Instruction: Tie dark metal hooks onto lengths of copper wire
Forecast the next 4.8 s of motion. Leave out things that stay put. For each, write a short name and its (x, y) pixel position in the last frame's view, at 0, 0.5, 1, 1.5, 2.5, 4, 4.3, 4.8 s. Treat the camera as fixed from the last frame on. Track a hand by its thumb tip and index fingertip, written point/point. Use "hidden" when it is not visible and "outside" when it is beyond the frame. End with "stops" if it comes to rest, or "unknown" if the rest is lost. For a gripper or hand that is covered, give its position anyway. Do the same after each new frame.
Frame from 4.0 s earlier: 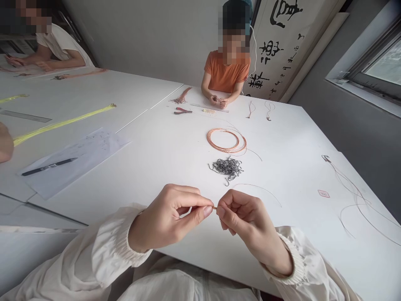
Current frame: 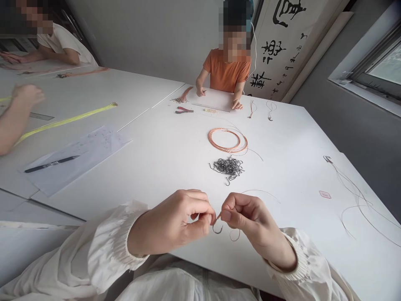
left hand: (209, 216)/(210, 233) (217, 215)/(214, 227) (215, 219)/(212, 234) (214, 227)/(213, 238) (218, 229)/(213, 239) (213, 222)/(216, 238) (218, 226)/(213, 234) (213, 222)/(219, 228)
right hand: (222, 213)/(227, 224) (223, 208)/(227, 218) (221, 212)/(223, 224) (219, 212)/(223, 225) (219, 218)/(223, 229) (227, 226)/(221, 230) (227, 227)/(224, 226) (228, 228)/(225, 228)

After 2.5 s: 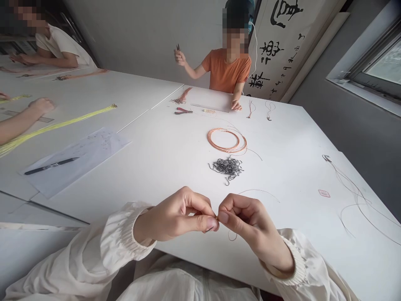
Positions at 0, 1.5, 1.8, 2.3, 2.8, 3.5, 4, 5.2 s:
copper wire with a dark hook: (217, 218) (219, 220) (220, 220) (220, 220) (223, 222) (220, 217) (219, 220) (219, 209)
left hand: (219, 226)/(214, 237) (214, 219)/(217, 235) (219, 223)/(214, 231) (214, 220)/(219, 225) (217, 219)/(223, 223) (216, 212)/(219, 219) (214, 214)/(217, 225) (210, 205)/(222, 206)
right hand: (219, 216)/(224, 226) (228, 223)/(222, 227) (228, 225)/(224, 224) (228, 225)/(225, 226) (229, 229)/(229, 230) (226, 225)/(230, 235) (225, 227)/(231, 237) (221, 212)/(220, 221)

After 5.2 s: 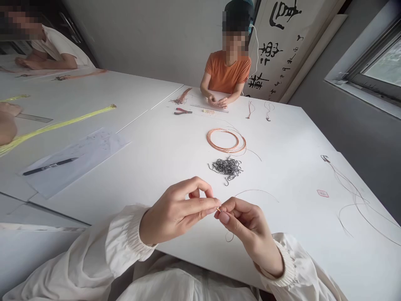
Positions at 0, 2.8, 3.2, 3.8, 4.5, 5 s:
copper wire with a dark hook: (219, 210) (345, 210) (288, 195) (301, 211) (297, 212) (301, 220)
right hand: (222, 213)/(221, 222) (359, 184)/(349, 180) (284, 154)/(287, 153) (295, 172)/(296, 173) (320, 255)/(314, 258) (329, 249)/(332, 260)

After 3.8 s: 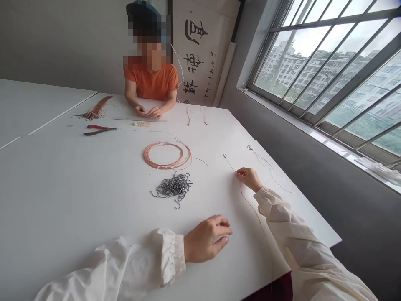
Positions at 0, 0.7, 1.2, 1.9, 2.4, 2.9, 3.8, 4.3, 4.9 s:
copper wire with a dark hook: (249, 203) (247, 206) (251, 211) (243, 203) stops
bunch of hooked copper wires: (269, 168) (269, 168) (269, 168) (269, 168) (283, 175) (276, 174) (259, 152) (258, 153) (260, 148)
left hand: (227, 240)/(233, 236) (235, 171)/(235, 164) (237, 170)/(236, 163) (201, 210)/(205, 205) (171, 205)/(179, 200) (154, 192)/(159, 191) (150, 181)/(153, 181) (181, 153)/(183, 153) (255, 155)/(256, 150)
right hand: (236, 173)/(238, 172) (269, 241)/(266, 247) (272, 232)/(276, 241) (277, 175)/(278, 173) (282, 181)/(281, 178) (277, 177)/(279, 177) (250, 158)/(252, 153) (251, 156)/(255, 154) (253, 155)/(258, 149)

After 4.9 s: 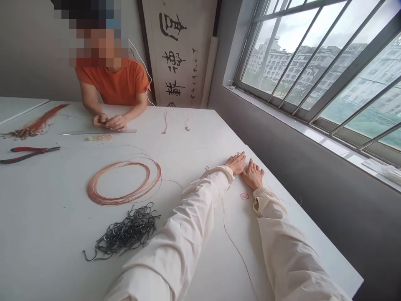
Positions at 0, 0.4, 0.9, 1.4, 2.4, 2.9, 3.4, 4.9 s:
copper wire with a dark hook: (227, 233) (227, 233) (227, 233) (227, 233) (227, 233) (227, 233) (230, 231) (242, 243)
bunch of hooked copper wires: (249, 167) (251, 169) (266, 186) (270, 195) (273, 193) (275, 194) (269, 201) (269, 201)
left hand: (247, 167)/(248, 161) (246, 167)/(246, 161) (246, 166)/(246, 160) (247, 166)/(247, 160) (246, 168)/(247, 162) (223, 165)/(224, 160) (215, 180)/(217, 171) unknown
right hand: (244, 166)/(251, 159) (244, 167)/(249, 162) (287, 208)/(288, 211) (306, 244)/(309, 243) (298, 226)/(297, 222) (295, 228)/(292, 221) (246, 259)/(235, 241) unknown

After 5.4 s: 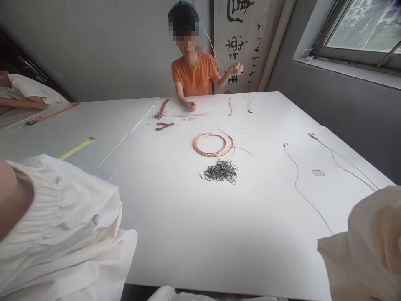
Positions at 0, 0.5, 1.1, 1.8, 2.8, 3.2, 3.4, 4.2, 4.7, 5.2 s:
copper wire with a dark hook: (300, 193) (300, 193) (300, 193) (300, 193) (300, 193) (300, 193) (295, 166) (321, 193) (308, 188) (308, 188)
plain length of copper wire: hidden (235, 144) (238, 136) hidden (170, 175) (169, 174) (169, 173) (172, 171) (161, 175) (160, 174)

